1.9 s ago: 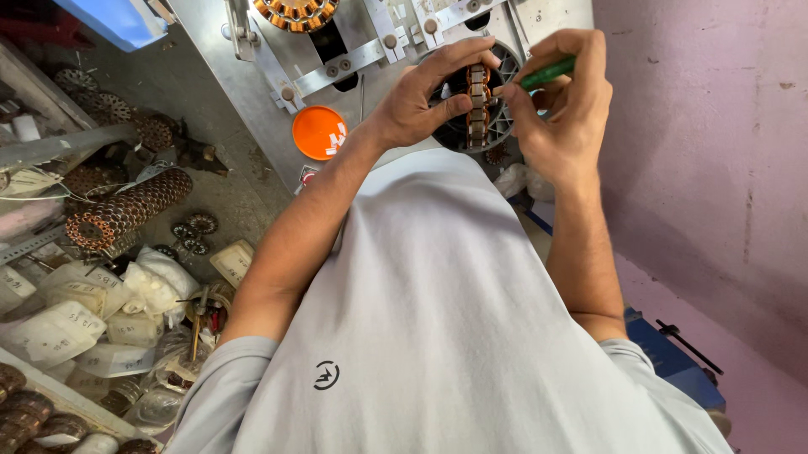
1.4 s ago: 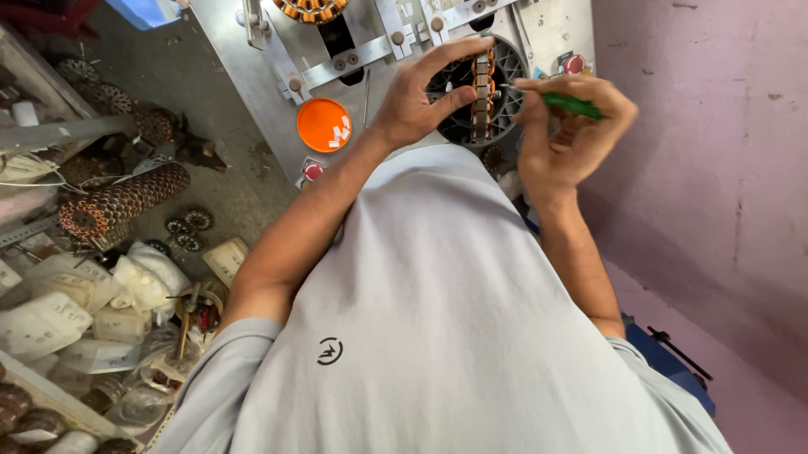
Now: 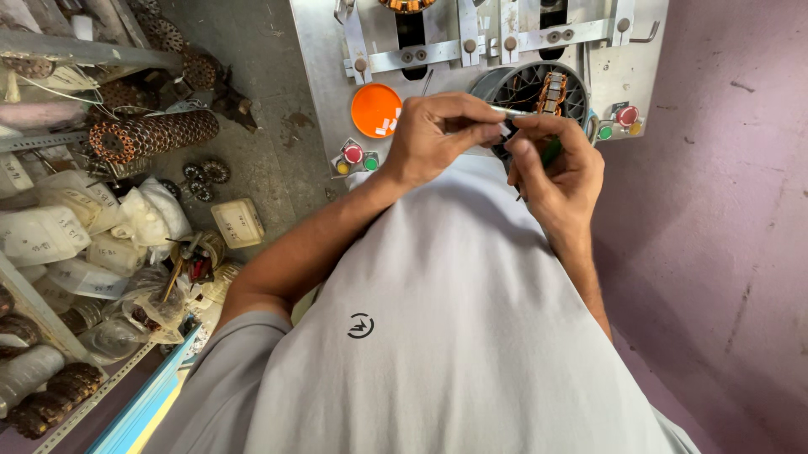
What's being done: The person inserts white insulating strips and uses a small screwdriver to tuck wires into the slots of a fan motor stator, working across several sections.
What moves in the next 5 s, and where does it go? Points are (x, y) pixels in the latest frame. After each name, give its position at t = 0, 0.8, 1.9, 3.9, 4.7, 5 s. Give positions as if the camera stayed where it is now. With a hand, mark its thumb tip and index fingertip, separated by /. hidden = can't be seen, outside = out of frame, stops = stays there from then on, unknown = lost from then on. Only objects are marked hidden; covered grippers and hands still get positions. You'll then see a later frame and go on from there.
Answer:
copper-wound fan stator with shaft: (549, 101) (549, 101) (549, 101) (549, 101) (537, 107) (532, 114)
small green-handled screwdriver: (542, 161) (551, 159) (579, 164) (575, 175) (577, 158) (592, 139)
white insulating strip: (509, 126) (528, 137) (548, 130) (554, 134) (548, 126) (547, 131)
left hand: (490, 130)/(497, 113) (515, 142)/(516, 137) (500, 124)/(499, 86) (476, 68)/(457, 46) (536, 128)/(560, 105) (536, 127)/(557, 108)
right hand: (527, 140)/(525, 127) (534, 140)/(539, 139) (548, 133)/(561, 131) (553, 139)/(563, 140) (552, 134)/(557, 131) (553, 134)/(555, 131)

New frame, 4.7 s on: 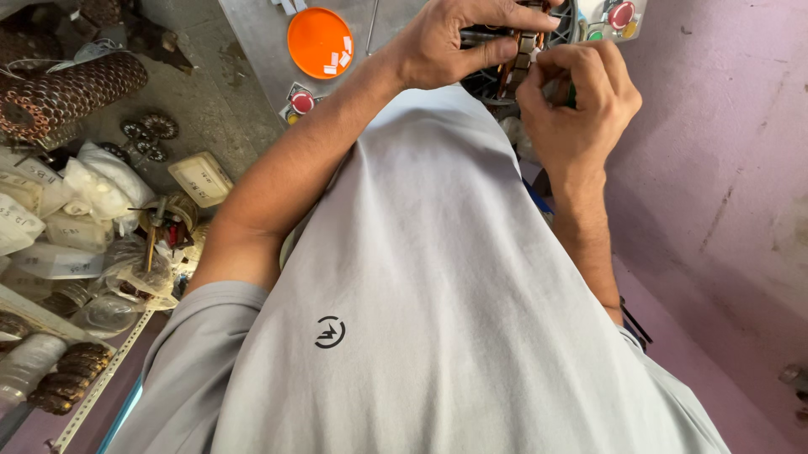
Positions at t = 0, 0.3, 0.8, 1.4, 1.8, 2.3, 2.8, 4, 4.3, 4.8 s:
copper-wound fan stator with shaft: (523, 48) (518, 56) (510, 64) (503, 61) (499, 50) (512, 44) (518, 43) (535, 49) stops
small green-handled screwdriver: (571, 96) (589, 68) (591, 73) (594, 53) (563, 72) (615, 76) (627, 95) (568, 87) (593, 52) (607, 29)
left hand: (519, 59)/(550, 25) (520, 57)/(546, 29) (513, 85)/(545, 34) (514, 84)/(543, 35) (504, 114)/outside (526, 100)/outside (515, 103)/outside (523, 54)/(546, 21) (526, 46)/(550, 15) (525, 44)/(553, 19)
right hand: (540, 64)/(546, 62) (541, 64)/(544, 61) (535, 62)/(551, 58) (529, 57)/(556, 51) (571, 55)/(599, 9) (602, 71)/(652, 55) (600, 77)/(675, 81) (555, 69)/(574, 103) (580, 40)/(615, 48) (592, 29)/outside

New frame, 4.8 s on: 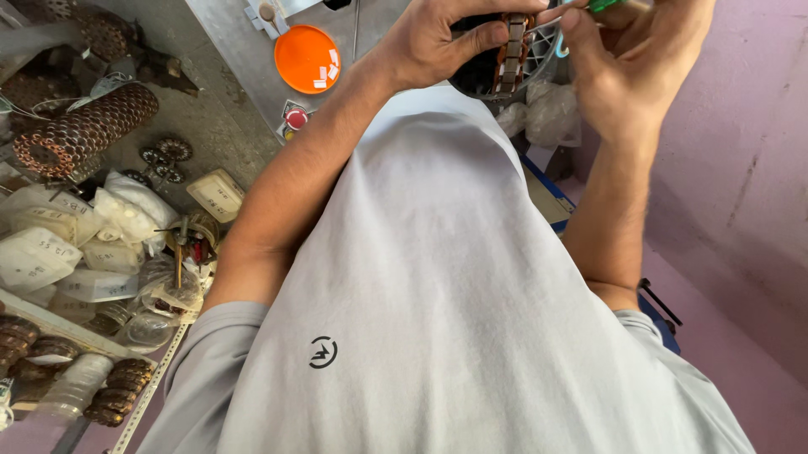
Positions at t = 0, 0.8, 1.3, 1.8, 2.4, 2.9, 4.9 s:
copper-wound fan stator with shaft: (514, 40) (501, 25) (501, 25) (501, 25) (501, 25) (501, 25) (511, 56)
small green-handled screwdriver: (593, 5) (661, 95) (589, 381) (528, 146) (512, 115) (506, 99) (591, 44)
white insulating strip: hidden hidden hidden (340, 45) (448, 90) (465, 100) (528, 58)
left hand: (510, 32)/(536, 2) (333, 39)/(326, 27) (325, 65)/(321, 57) (339, 48)/(328, 45) (441, 94)/(436, 83) (454, 96)/(453, 90) (511, 48)/(529, 26)
right hand: (578, 7)/outside (664, 85)/(750, 28) (536, 372)/(565, 405) (514, 107)/(482, 76) (461, 93)/(459, 85) (477, 86)/(482, 85) (530, 60)/(546, 48)

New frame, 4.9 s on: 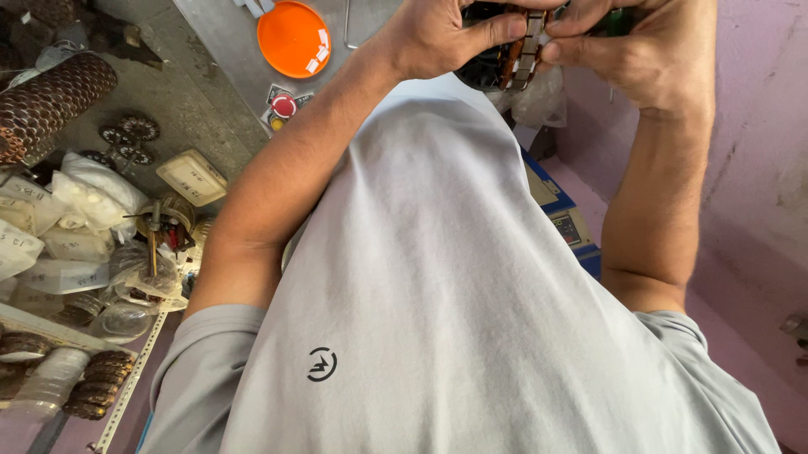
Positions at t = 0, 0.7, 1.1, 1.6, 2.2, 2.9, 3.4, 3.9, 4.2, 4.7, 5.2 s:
copper-wound fan stator with shaft: (526, 38) (531, 38) (534, 39) (531, 23) (508, 18) (505, 33) (506, 26) (510, 8) (512, 3) outside outside
small green-handled screwdriver: (615, 28) (612, 29) (610, 33) (588, 47) (633, 81) (572, 106) (653, 77) (627, 6) (610, 10) (595, 15) (548, 41)
gray ribbed plastic spool: (511, 32) (511, 32) (511, 32) (511, 32) (511, 32) (511, 32) (511, 32) (511, 32) (511, 32) (511, 32) (457, 31)
left hand: (524, 28)/(545, 3) (514, 55)/(517, 23) (515, 66)/(538, 17) (517, 117)/outside (522, 99)/outside (527, 58)/(554, 20) (526, 33)/(562, 3) (517, 25)/outside (516, 22)/outside (301, 41)/(283, 16) (310, 49)/(301, 46)
right hand: (546, 43)/(565, 30) (542, 37)/(558, 30) (537, 36)/(560, 29) (561, 27)/outside (602, 73)/(683, 73) (553, 86)/(586, 121) (608, 47)/(669, 63) (594, 7)/outside (577, 37)/(594, 56) outside outside

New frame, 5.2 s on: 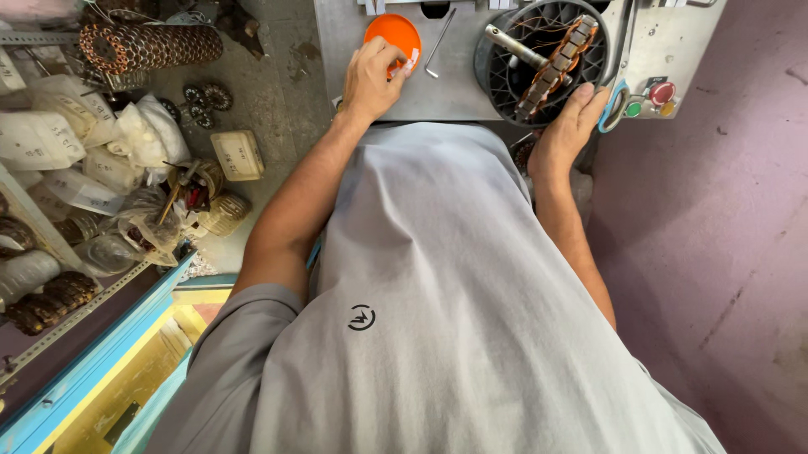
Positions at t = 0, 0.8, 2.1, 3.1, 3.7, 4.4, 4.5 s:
copper-wound fan stator with shaft: (557, 68) (557, 68) (557, 68) (557, 68) (557, 68) (530, 79) (533, 87)
small green-handled screwdriver: (596, 129) (538, 141) (493, 125) (520, 119) (537, 122) (553, 130) (552, 136)
white insulating strip: hidden hidden (448, 91) (483, 94) (502, 90) (532, 90) (533, 94)
gray ribbed plastic spool: (548, 63) (532, 69) (482, 59) stops
left hand: (407, 68)/(401, 63) (395, 71)/(393, 63) (439, 95)/(437, 82) (472, 98)/(473, 82) (448, 23)/outside (488, 71)/(517, 15) (496, 76)/(540, 30)
right hand: (591, 86)/(579, 82) (577, 109)/(567, 109) (458, 96)/(459, 87) (485, 104)/(499, 91) (503, 97)/(515, 89) (531, 96)/(545, 93) (531, 102)/(545, 100)

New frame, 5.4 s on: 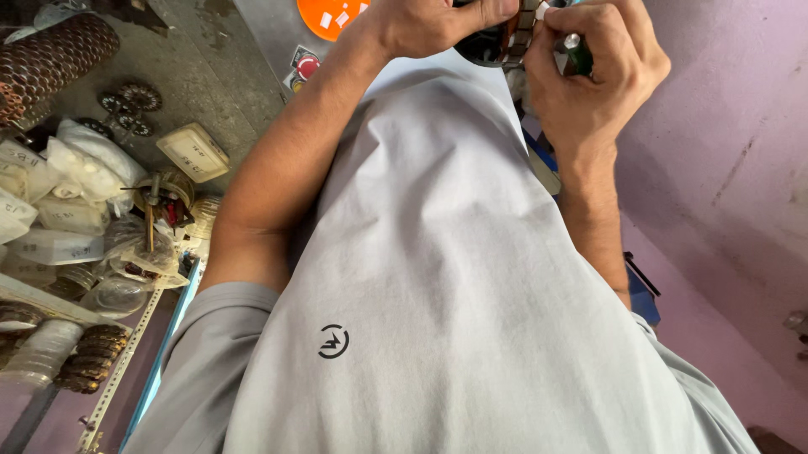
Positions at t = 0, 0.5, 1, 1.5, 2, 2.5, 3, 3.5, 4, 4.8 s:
small green-handled screwdriver: (578, 55) outside outside outside (581, 17) (565, 33) (586, 17) outside outside outside
white insulating strip: (542, 11) (534, 13) (528, 15) (529, 31) (530, 33) (530, 35) (531, 23) (533, 15) stops
right hand: (550, 17)/(557, 21) (540, 17)/(553, 0) (539, 10)/outside (532, 21)/(545, 7) (543, 28)/(548, 19) (533, 31)/(552, 23) (539, 29)/(556, 20) (544, 11)/(558, 4) (540, 10)/outside (538, 13)/outside

